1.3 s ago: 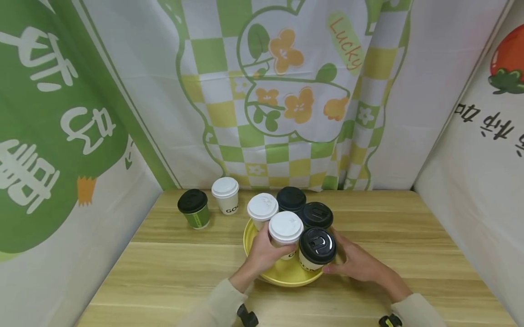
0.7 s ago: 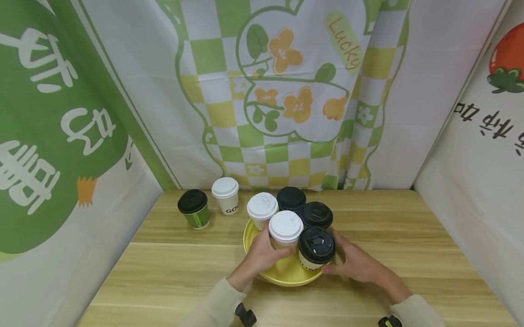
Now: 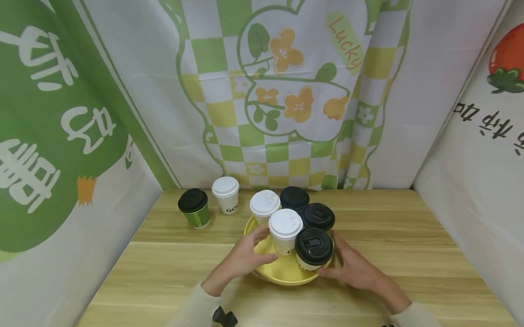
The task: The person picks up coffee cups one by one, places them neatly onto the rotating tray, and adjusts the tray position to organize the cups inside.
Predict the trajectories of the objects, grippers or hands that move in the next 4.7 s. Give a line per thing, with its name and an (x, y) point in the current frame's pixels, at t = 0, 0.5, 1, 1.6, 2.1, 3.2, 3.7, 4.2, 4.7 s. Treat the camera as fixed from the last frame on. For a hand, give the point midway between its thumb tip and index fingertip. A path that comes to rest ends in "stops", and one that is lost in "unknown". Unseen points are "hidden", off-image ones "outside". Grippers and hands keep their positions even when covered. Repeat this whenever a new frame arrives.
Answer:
green coffee cup with black lid: (195, 208) (195, 208) (195, 208) (194, 207) (194, 207) (226, 205) (247, 204) (252, 209) (253, 214)
left hand: (266, 238) (201, 229) (178, 217) (189, 209) (193, 206) (224, 206) (246, 206) (250, 211) (252, 216)

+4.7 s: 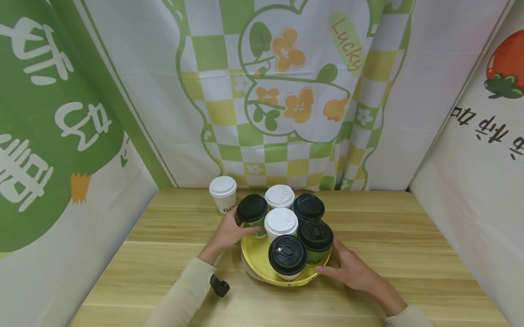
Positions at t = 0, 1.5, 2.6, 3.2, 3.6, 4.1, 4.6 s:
green coffee cup with black lid: (253, 214) (259, 203) stops
white lidded coffee cup with black lettering: (224, 194) (224, 194) (217, 197) (214, 203) (227, 214) (241, 220) (246, 225)
left hand: (250, 216) (212, 200) (215, 194) (218, 201) (227, 214) (240, 221) (243, 225)
right hand: (310, 244) (308, 246) (323, 237) stops

